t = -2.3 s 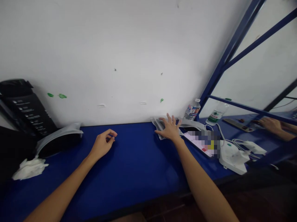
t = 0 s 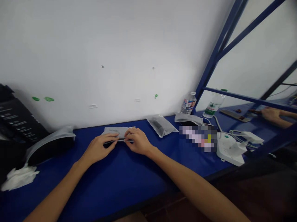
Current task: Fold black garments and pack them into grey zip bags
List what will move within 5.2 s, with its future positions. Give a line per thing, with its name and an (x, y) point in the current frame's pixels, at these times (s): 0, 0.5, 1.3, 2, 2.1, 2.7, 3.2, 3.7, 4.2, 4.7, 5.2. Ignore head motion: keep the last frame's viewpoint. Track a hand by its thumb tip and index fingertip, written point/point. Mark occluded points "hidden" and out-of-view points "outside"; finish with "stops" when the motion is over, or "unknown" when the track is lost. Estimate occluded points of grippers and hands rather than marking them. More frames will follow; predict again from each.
grey zip bag with round logo: (118, 133) (120, 133) (121, 136) (121, 135) (121, 134) (124, 140) (136, 142) (177, 160) (181, 156) stops
black garment: hidden hidden hidden (124, 139) (125, 139) (130, 149) (109, 138) (120, 149) (127, 144) (127, 144) (120, 146)
left hand: (117, 141)/(120, 138) (110, 141)/(113, 139) (108, 142)/(112, 141) (123, 146)/(124, 138) (122, 145)/(125, 139) (125, 149)/(130, 146) (99, 130)/(98, 130) (120, 146)/(109, 135) (111, 141)/(104, 130) (120, 142)/(121, 141) (114, 143)/(110, 153)
right hand: (126, 140)/(125, 143) (131, 135)/(131, 138) (126, 142)/(129, 143) (126, 133)/(129, 136) (127, 133)/(129, 136) (125, 135)/(123, 135) (129, 150)/(126, 143) (158, 158)/(154, 146) (142, 140)/(140, 127) (138, 141)/(135, 139) (140, 143)/(134, 149)

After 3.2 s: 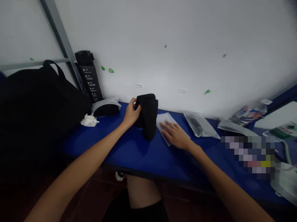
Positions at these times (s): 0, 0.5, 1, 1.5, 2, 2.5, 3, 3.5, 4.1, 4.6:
grey zip bag with round logo: (169, 128) (211, 161) (217, 159) stops
black garment: (148, 115) (153, 128) (159, 126) (162, 126) (156, 125) (156, 127) (154, 142) (155, 137) (154, 129) (156, 124)
left hand: (142, 106)/(141, 105) (154, 126)/(147, 112) (146, 119)/(143, 107) (161, 121)/(159, 121) (155, 121)/(146, 127) (152, 120)/(153, 114) (154, 121)/(153, 118) (147, 115)/(147, 113) (140, 118)/(147, 118) (139, 130)/(145, 128)
right hand: (162, 132)/(159, 125) (193, 150)/(190, 139) (174, 129)/(176, 116) (172, 128)/(169, 125) (175, 130)/(168, 133) (174, 126)/(167, 114) (175, 124)/(170, 122) (179, 124)/(177, 121) (172, 131)/(171, 127) (180, 134)/(172, 130)

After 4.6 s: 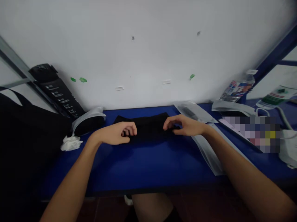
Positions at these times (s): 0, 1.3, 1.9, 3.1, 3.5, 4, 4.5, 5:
grey zip bag with round logo: (218, 149) (218, 149) (218, 149) (218, 149) (215, 151) (178, 137) (152, 124) (142, 119)
black garment: (146, 128) (145, 129) (144, 129) (141, 128) (148, 134) (156, 158) (156, 158) (155, 170)
left hand: (128, 140)/(135, 136) (141, 117)/(140, 107) (135, 121)/(127, 119) (138, 115)/(137, 113) (153, 141)/(156, 127) (158, 137)/(160, 134) (143, 130)/(152, 129) (137, 127)/(143, 128)
right hand: (174, 132)/(165, 130) (157, 125)/(151, 125) (149, 133)/(140, 126) (155, 127)/(151, 130) (180, 132)/(187, 133) (162, 130)/(156, 126) (160, 124)/(154, 126) (152, 198)/(140, 162)

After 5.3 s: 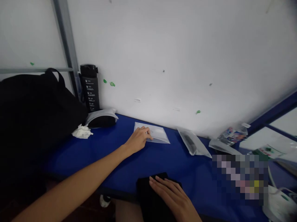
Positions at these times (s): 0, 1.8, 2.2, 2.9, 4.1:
grey zip bag with round logo: (152, 133) (150, 127) (149, 126) (151, 130) (155, 132)
black garment: (157, 196) hidden hidden (144, 137) hidden
left hand: (144, 137)/(153, 141) (137, 137)/(156, 133) (136, 136)/(156, 130) (130, 134)/(141, 125) (147, 139)/(142, 128)

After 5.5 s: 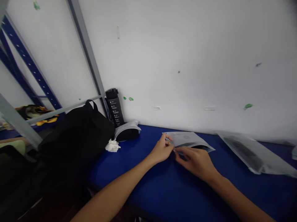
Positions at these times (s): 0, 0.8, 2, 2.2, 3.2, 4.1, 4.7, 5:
grey zip bag with white label and dark contents: (254, 155) (254, 155) hidden hidden (193, 146) (190, 144) stops
grey zip bag with round logo: (188, 141) (182, 143) (266, 146) (269, 151) (275, 156) stops
left hand: (175, 147)/(172, 141) (159, 134)/(157, 128) (167, 139)/(169, 134) (167, 140)/(171, 137) (178, 152)/(185, 138) (178, 154)/(183, 144) stops
right hand: (178, 153)/(176, 153) (190, 151)/(196, 155) (242, 138)/(237, 131) (229, 143)/(229, 141) (200, 145)/(199, 147) (244, 107)/(237, 110) (246, 106)/(243, 110) (242, 107)/(245, 110)

